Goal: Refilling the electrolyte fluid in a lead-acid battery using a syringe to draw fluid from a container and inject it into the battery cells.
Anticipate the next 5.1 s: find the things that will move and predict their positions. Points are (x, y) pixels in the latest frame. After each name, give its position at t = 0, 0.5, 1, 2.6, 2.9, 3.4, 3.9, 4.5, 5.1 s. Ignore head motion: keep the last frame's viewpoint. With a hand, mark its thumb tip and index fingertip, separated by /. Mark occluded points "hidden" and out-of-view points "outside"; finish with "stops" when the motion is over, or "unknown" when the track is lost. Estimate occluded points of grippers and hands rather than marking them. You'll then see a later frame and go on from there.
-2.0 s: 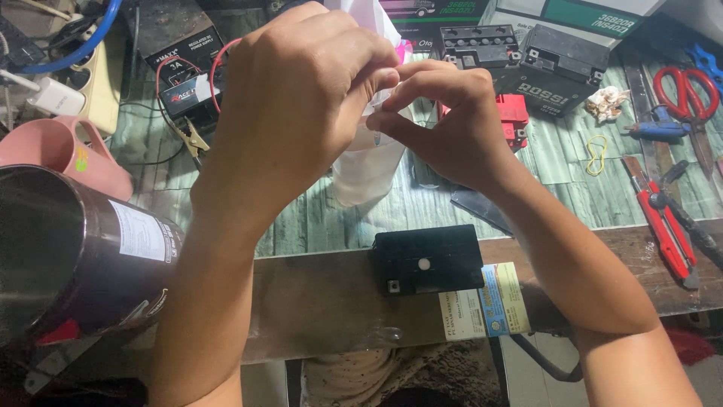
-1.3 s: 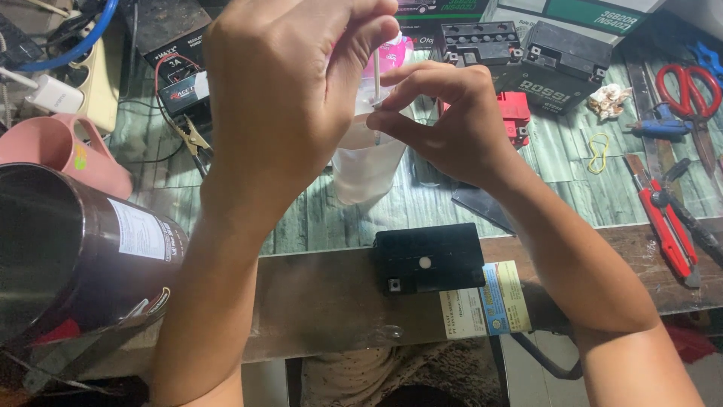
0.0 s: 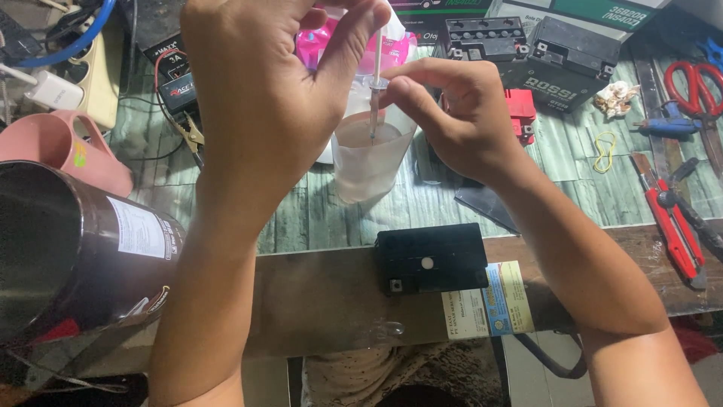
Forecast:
thin clear syringe with white plunger: (376, 86) (375, 86) (378, 88) (524, 157) (509, 171) (501, 185) (474, 206) stops
left hand: outside/(368, 2) outside/(359, 15) (408, 15)/(385, 9) (369, 195)/(297, 54) (461, 295)/(448, 174) (424, 304)/(411, 207) (420, 292)/(405, 221) stops
right hand: (390, 83)/(375, 100) (372, 112)/(375, 104) (368, 116)/(378, 97) (493, 177)/(561, 125) (474, 192)/(639, 79) (470, 194)/(604, 101) (466, 219)/(545, 161) (469, 212)/(545, 169) (469, 217)/(521, 171)

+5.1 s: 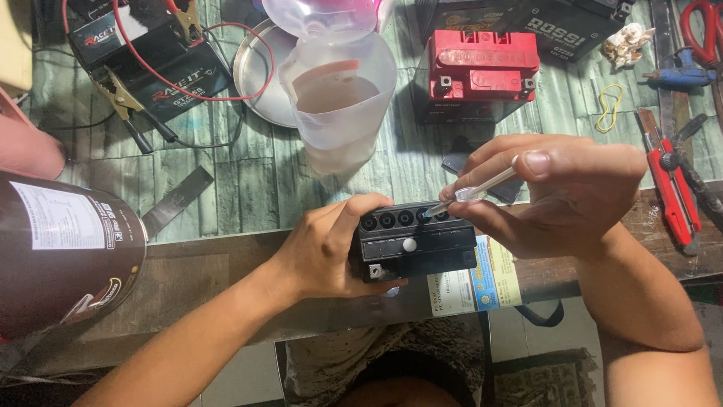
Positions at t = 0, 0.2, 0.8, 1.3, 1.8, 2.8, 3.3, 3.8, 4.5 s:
thin clear syringe with white plunger: (467, 196) (466, 195) (461, 197) (457, 199) (454, 203) (362, 17) (364, 35) (352, 45) (369, 43)
left hand: (403, 281)/(387, 203) (403, 281)/(387, 203) (403, 282)/(387, 204) (404, 280)/(387, 204) (404, 282)/(387, 204) (385, 308)/(383, 205) (362, 88)/(341, 53) (363, 71)/(346, 61) (370, 68)/(356, 72)
right hand: (460, 204)/(530, 154) (458, 210)/(512, 162) (456, 211)/(496, 177) (455, 212)/(491, 187) (449, 214)/(483, 200) outside (344, 51)/(387, 13) (342, 38)/(370, 30) (357, 12)/outside

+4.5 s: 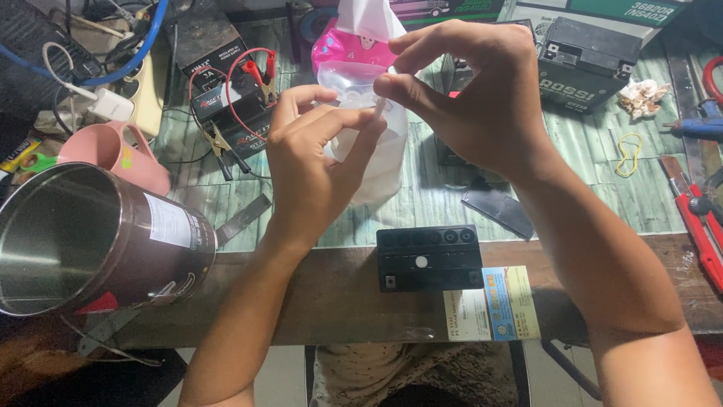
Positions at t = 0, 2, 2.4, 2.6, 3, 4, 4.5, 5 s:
thin clear syringe with white plunger: (382, 102) (388, 100) (484, 83) (531, 124) (467, 190) (423, 206) stops
left hand: (382, 118)/(375, 120) (383, 133)/(367, 118) (352, 230)/(355, 222) (395, 310)/(404, 205) (406, 299)/(407, 225) stops
right hand: (372, 84)/(398, 74) (366, 115)/(367, 89) (534, 35)/(502, 28) (530, 99)/(558, 80) (468, 200)/(556, 86) (424, 223)/(459, 158) (423, 225)/(456, 161) (426, 234)/(446, 180)

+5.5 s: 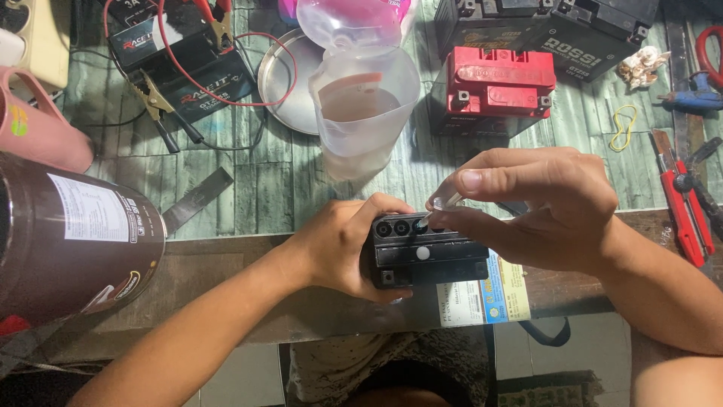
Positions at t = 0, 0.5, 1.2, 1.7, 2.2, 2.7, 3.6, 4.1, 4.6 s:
thin clear syringe with white plunger: (438, 205) (436, 208) (434, 213) (608, 151) (410, 30) (395, 67) (409, 61) (417, 61) (408, 60)
left hand: (408, 293)/(408, 213) (408, 296)/(408, 213) (407, 296)/(407, 214) (405, 292)/(410, 213) (391, 326)/(413, 217) (378, 111)/(354, 73) (411, 79)/(384, 91) (407, 83)/(387, 86) (399, 90)/(388, 75)
right hand: (436, 228)/(473, 181) (435, 227)/(459, 195) (433, 223)/(459, 208) (635, 203)/(631, 186) outside (365, 56)/(403, 18) (395, 22)/(437, 3) outside unknown

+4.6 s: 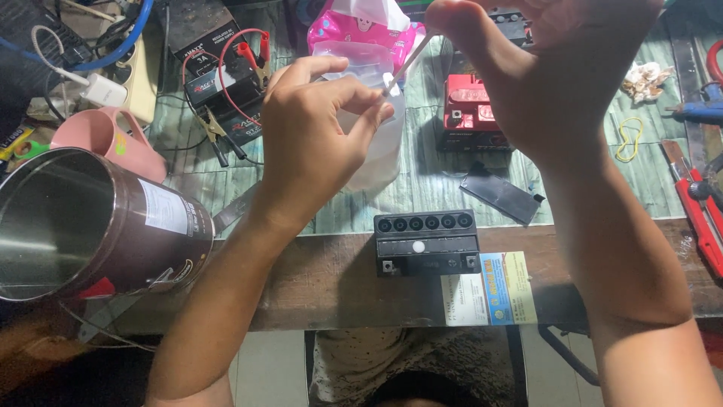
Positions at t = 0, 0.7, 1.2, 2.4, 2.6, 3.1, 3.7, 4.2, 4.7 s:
thin clear syringe with white plunger: (391, 84) (391, 83) (381, 67) (551, 120) (445, 174) (435, 185) (413, 182) (382, 190) (386, 191)
left hand: (386, 107)/(376, 96) (388, 106)/(376, 97) (395, 89)/(366, 87) (341, 195)/(296, 123) (322, 210)/(337, 191) (386, 289)/(409, 216) stops

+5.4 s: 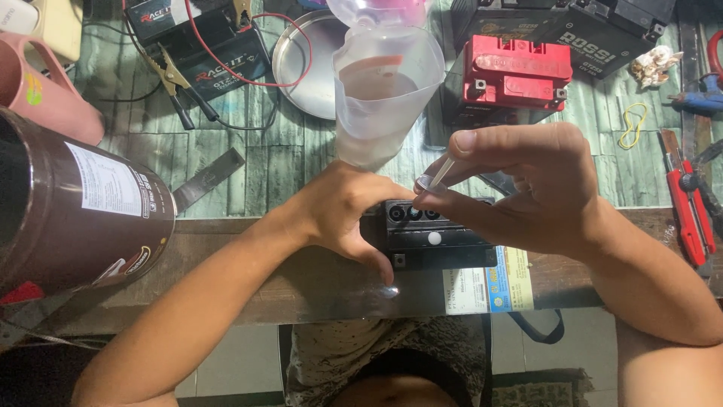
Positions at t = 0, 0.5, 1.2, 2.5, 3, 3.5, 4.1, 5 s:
thin clear syringe with white plunger: (428, 185) (427, 185) (424, 187) (438, 16) (416, 42) (418, 38) (432, 41) (435, 45)
left hand: (389, 285)/(415, 198) (389, 283)/(415, 196) (389, 283)/(416, 199) (389, 276)/(407, 193) (377, 67)/(356, 48) (413, 71)/(403, 46) (442, 68)/(412, 58) (427, 79)/(408, 68)
right hand: (429, 207)/(456, 134) (430, 207)/(465, 152) (422, 205)/(450, 172) outside (405, 30)/(444, 8) (407, 29)/(437, 10) outside outside

